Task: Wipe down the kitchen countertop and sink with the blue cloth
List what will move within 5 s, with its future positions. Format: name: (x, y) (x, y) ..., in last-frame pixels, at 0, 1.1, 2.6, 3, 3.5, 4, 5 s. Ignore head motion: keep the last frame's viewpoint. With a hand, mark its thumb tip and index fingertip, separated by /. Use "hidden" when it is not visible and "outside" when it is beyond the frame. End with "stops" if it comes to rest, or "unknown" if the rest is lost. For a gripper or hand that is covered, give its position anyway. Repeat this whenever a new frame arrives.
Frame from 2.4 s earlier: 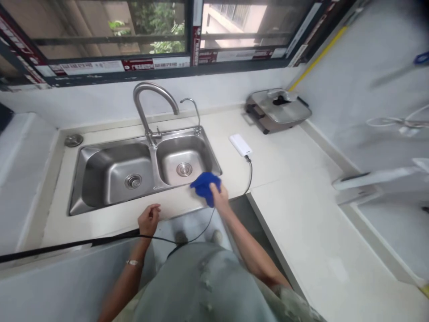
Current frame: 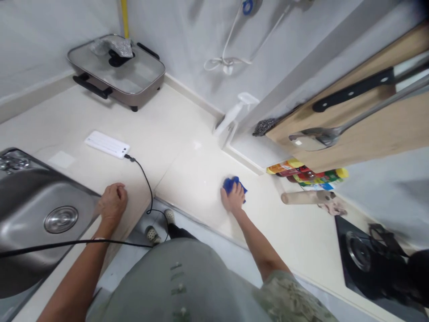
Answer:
blue cloth: (233, 188) (225, 228) (172, 153) (194, 121) (177, 102) (152, 111) (99, 113)
right hand: (224, 189)/(235, 182) (223, 243)/(217, 237) (170, 159)/(168, 152) (191, 123)/(193, 119) (170, 103)/(175, 99) (144, 115)/(146, 108) (95, 120)/(94, 114)

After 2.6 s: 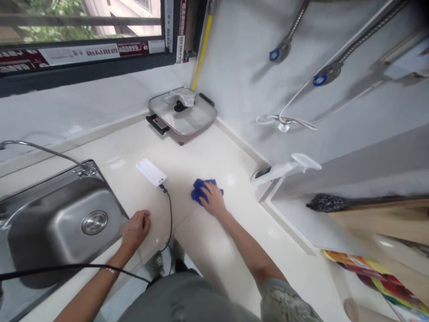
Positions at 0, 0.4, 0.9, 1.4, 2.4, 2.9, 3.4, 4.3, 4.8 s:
blue cloth: (204, 190) (235, 161) (222, 140) (197, 145) (155, 139) (152, 145) (206, 171) (273, 294) (222, 250)
right hand: (201, 196)/(200, 187) (232, 162)/(234, 158) (215, 139)/(221, 136) (189, 147)/(192, 141) (150, 145)/(152, 139) (148, 152)/(146, 146) (201, 179)/(202, 170) (262, 288)/(274, 285) (205, 256)/(216, 242)

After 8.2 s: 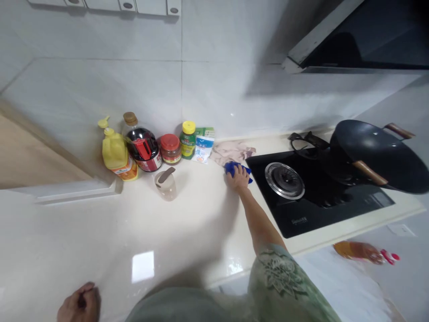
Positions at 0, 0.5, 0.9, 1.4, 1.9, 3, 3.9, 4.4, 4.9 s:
blue cloth: (237, 170) (231, 174) (190, 177) (196, 176) (248, 189) (190, 170) (156, 245) (138, 205) (149, 188)
left hand: (91, 289)/(93, 288) (89, 291)/(93, 289) (89, 291)/(93, 290) (86, 292)/(90, 290) (88, 289)/(91, 286) (89, 294)/(93, 292) (86, 310)/(97, 300) (57, 321)/(70, 311) (58, 319)/(68, 311)
right hand: (229, 173)/(235, 166) (222, 178)/(229, 171) (184, 187)/(182, 177) (192, 184)/(191, 174) (242, 194)/(249, 185) (182, 178)/(183, 169) (151, 261)/(153, 240) (138, 215)/(134, 204) (148, 199)/(147, 187)

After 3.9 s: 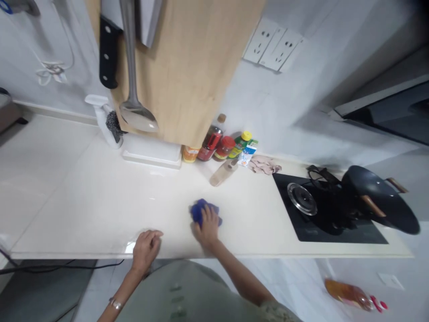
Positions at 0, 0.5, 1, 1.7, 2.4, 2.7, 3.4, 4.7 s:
blue cloth: (203, 212) (190, 179) (200, 170) (169, 188) (205, 227) (154, 215) (172, 183) (76, 220)
left hand: (156, 238)/(161, 236) (134, 239)/(139, 237) (135, 238)/(140, 237) (137, 240)/(141, 239) (68, 235)/(76, 229) (69, 235)/(77, 230) (95, 274)/(112, 268) outside
right hand: (197, 223)/(200, 208) (189, 187)/(186, 178) (198, 178)/(197, 169) (161, 201)/(164, 187) (197, 235)/(209, 225) (146, 226)/(157, 212) (167, 191)/(175, 181) (72, 236)/(78, 219)

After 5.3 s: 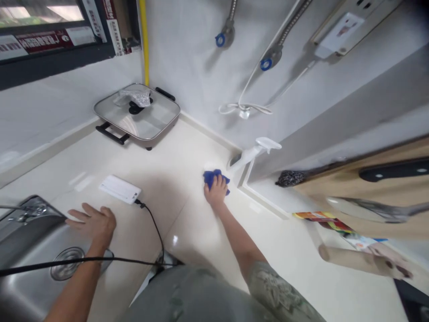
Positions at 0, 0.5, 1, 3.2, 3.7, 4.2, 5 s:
blue cloth: (214, 180) (216, 148) (176, 140) (189, 192) (233, 172) (240, 166) (195, 229)
right hand: (207, 184)/(216, 176) (208, 151)/(215, 145) (167, 146)/(172, 138) (181, 193)/(179, 185) (231, 166)/(231, 165) (233, 158)/(234, 159) (193, 242)/(188, 228)

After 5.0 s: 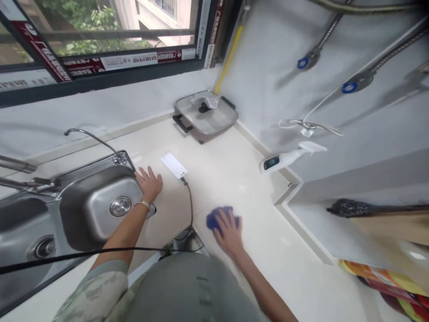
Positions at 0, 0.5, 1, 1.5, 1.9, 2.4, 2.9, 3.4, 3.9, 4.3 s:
blue cloth: (221, 219) (227, 200) (238, 152) (234, 141) (207, 157) (212, 168) (178, 139) (165, 130) (142, 158) (138, 148)
right hand: (216, 229)/(215, 216) (222, 206)/(220, 197) (232, 152)/(234, 148) (226, 139)/(229, 136) (201, 160)/(201, 154) (207, 172)/(205, 165) (173, 141)/(173, 137) (155, 133)/(159, 128) (138, 166)/(132, 162) (133, 154)/(129, 151)

